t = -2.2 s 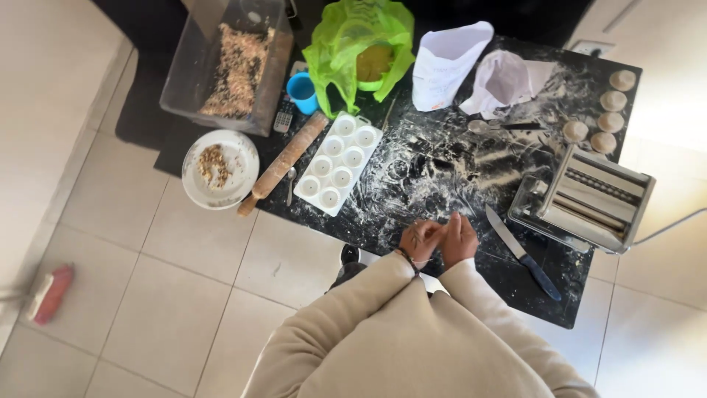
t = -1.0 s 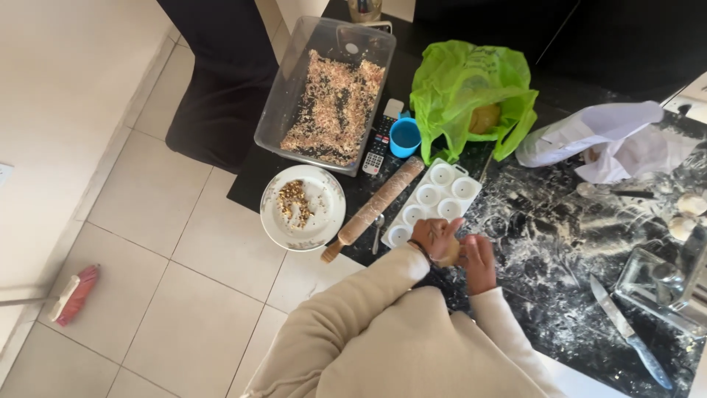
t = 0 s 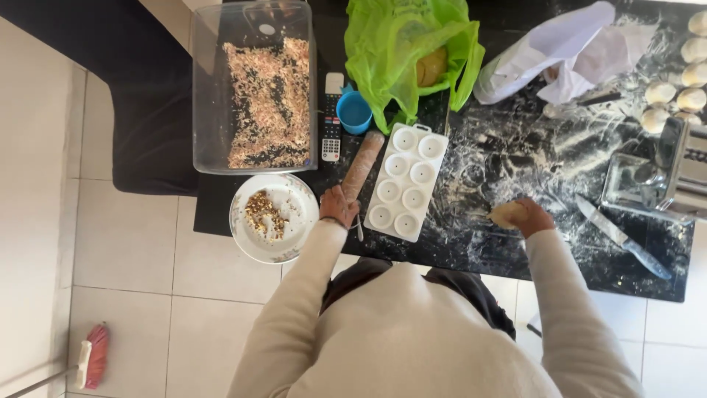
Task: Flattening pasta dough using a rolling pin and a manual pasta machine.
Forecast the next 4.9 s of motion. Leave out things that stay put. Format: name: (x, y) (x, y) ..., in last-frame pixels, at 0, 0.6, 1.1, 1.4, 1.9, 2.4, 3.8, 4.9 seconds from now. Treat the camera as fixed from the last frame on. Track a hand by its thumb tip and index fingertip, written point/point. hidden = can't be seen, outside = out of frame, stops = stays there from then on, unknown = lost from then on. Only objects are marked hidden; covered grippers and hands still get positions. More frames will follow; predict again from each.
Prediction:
piece of pasta dough: (506, 214) (496, 197) stops
wooden rolling pin: (356, 179) (454, 171) (548, 207) (540, 208) (547, 186) (553, 180) (558, 184) (570, 255)
left hand: (354, 202)/(340, 192) (479, 203)/(463, 182) (512, 192)/(489, 166) (496, 187)/(489, 173) (514, 151)/(516, 129) (530, 138)/(524, 121) (532, 160)/(530, 126) (485, 184)/(475, 181)
right hand: (506, 217)/(517, 201) (474, 259)/(486, 217) (550, 254)/(567, 232) (555, 242)/(571, 221) (597, 220)/(604, 215) (597, 209)/(606, 210) (580, 212)/(609, 205) (586, 311)/(613, 308)

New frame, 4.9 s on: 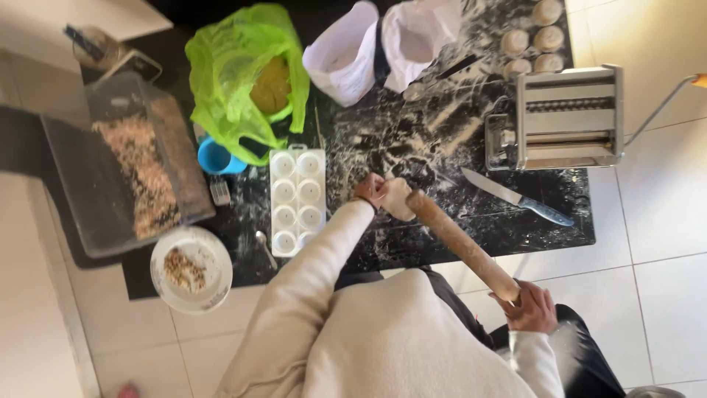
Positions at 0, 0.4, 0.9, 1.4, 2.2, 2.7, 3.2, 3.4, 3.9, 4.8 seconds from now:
piece of pasta dough: (398, 198) (389, 181) stops
wooden rolling pin: (461, 245) (395, 221) (405, 197) (425, 170) (393, 202) (400, 194) (415, 171) (417, 178) (400, 196) (415, 167)
left hand: (386, 184)/(378, 182) (357, 188)/(355, 185) (371, 160)/(367, 160) (395, 119)/(389, 121) (347, 169)/(353, 162) (352, 143)/(351, 149) (385, 110)/(385, 109) (378, 121)/(373, 99) (353, 165)/(355, 144) (380, 117)/(381, 103)
right hand: (491, 295)/(516, 287) (423, 256)/(442, 242) (459, 230)/(462, 219) (493, 190)/(507, 175) (451, 233)/(458, 219) (458, 229)/(465, 209) (479, 199)/(492, 181) (478, 203)/(489, 182) (461, 221)/(469, 208) (489, 190)/(516, 190)

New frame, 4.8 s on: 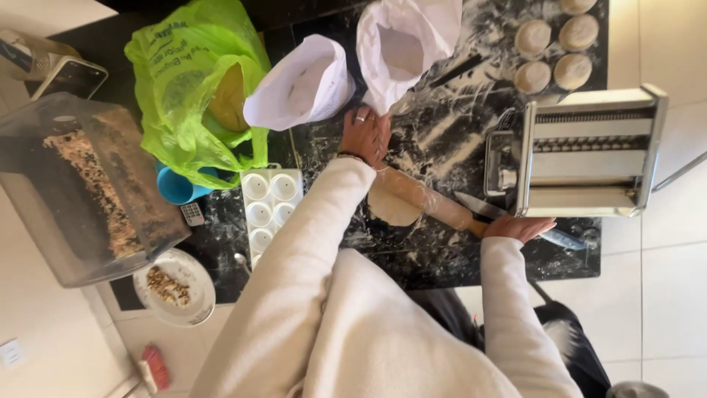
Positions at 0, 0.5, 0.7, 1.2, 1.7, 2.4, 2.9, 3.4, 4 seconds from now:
piece of pasta dough: (395, 199) (399, 207) (392, 217) (386, 248) (385, 234) (304, 268) (359, 313) (588, 293) (656, 274)
wooden rolling pin: (424, 199) (417, 219) (412, 223) (389, 233) (392, 274) (378, 250) stops
blue-handled knife: (519, 222) (519, 222) (519, 222) (519, 222) (519, 222) (519, 248) (410, 270) (510, 314) (510, 314)
left hand: (386, 127)/(387, 110) (366, 184)/(359, 157) (358, 196)/(354, 168) (389, 249)/(388, 207) (390, 210)/(396, 199) (292, 249)/(303, 225) (356, 272)/(366, 254) (533, 219)/(518, 203) (494, 156)/(484, 161)
right hand: (513, 212)/(545, 213) (492, 227)/(508, 214) (483, 234)/(493, 218) (426, 260)/(447, 238) (425, 293)/(442, 271) (533, 243)/(553, 233) (442, 244)/(447, 229) (580, 264)/(560, 246) (635, 243)/(617, 224)

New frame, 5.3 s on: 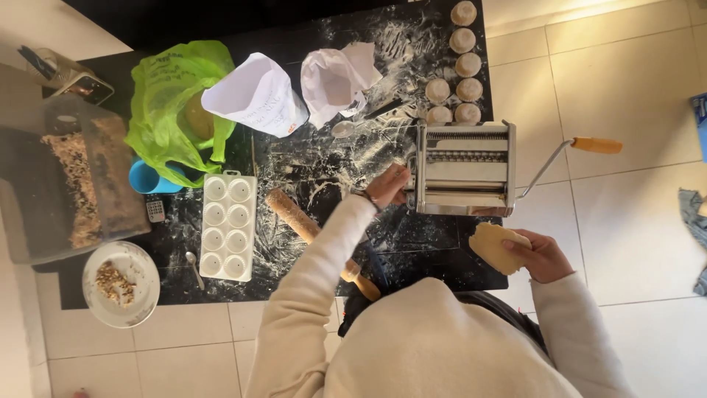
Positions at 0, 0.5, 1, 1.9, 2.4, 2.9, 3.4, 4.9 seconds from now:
piece of pasta dough: (498, 248) (514, 246) (525, 247) (553, 245) (535, 211) (525, 198) (513, 205) (481, 248)
steel pasta machine with crank: (464, 169) (464, 169) (464, 169) (464, 169) (464, 169) (464, 169) (444, 171) (453, 176)
left hand: (408, 172)/(408, 177) (399, 173)/(403, 176) (400, 174)/(405, 171) (396, 177)/(399, 183) (460, 183)/(452, 143) (459, 164)/(470, 156) (459, 172)/(472, 168) (426, 185)/(425, 175)
right hand: (506, 245)/(498, 236) (512, 244)/(502, 236) (517, 243)/(507, 236) (520, 229)/(509, 220) (474, 181)/(463, 171) (530, 161)/(536, 141) (518, 171)/(520, 155) (529, 263)/(534, 263)

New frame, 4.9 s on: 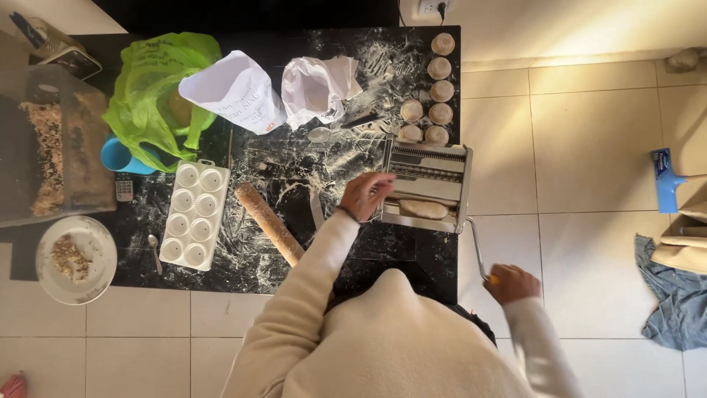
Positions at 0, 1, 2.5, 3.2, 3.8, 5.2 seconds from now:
left hand: (393, 188)/(394, 179) (410, 224)/(398, 207) (380, 187)/(381, 186) (367, 169)/(369, 181) (383, 177)/(383, 182) (367, 182)/(387, 200)
right hand: (488, 274)/(493, 276) (475, 259)/(482, 260) (519, 240)/(524, 217) (526, 247)/(534, 226) (501, 237)/(506, 216) (501, 232)/(506, 215)

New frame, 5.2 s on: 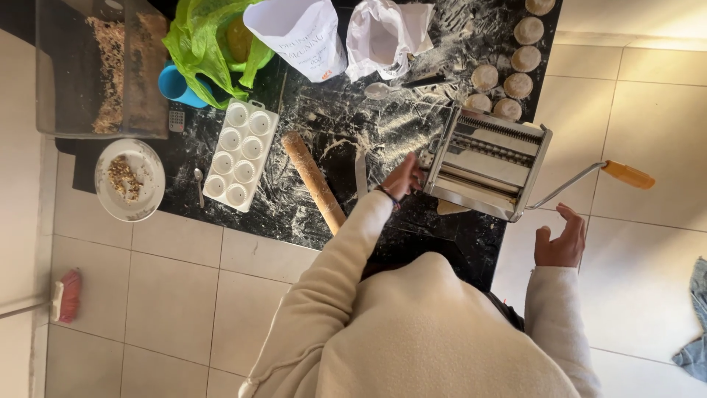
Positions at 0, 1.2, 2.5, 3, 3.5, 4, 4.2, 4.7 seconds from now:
piece of pasta dough: (450, 207) (445, 207) (468, 189) (480, 181) (482, 152) (473, 149) (480, 152) (480, 152)
steel pasta machine with crank: (486, 164) (481, 150) (481, 150) (481, 150) (481, 150) (481, 150) (481, 150) (470, 152)
left hand: (411, 152)/(428, 174) (438, 214)/(425, 214) (462, 180)/(445, 181) (482, 178)/(456, 165) (455, 146)/(468, 138) (474, 152)/(483, 133) (478, 159)/(488, 143) (478, 165)/(494, 146)
right hand: (548, 229)/(559, 212) (461, 223)/(463, 220) (476, 204)/(470, 191) (503, 181)/(502, 157) (496, 161)/(493, 153) (578, 169)/(592, 158) (574, 168)/(593, 148) (521, 190)/(527, 183)

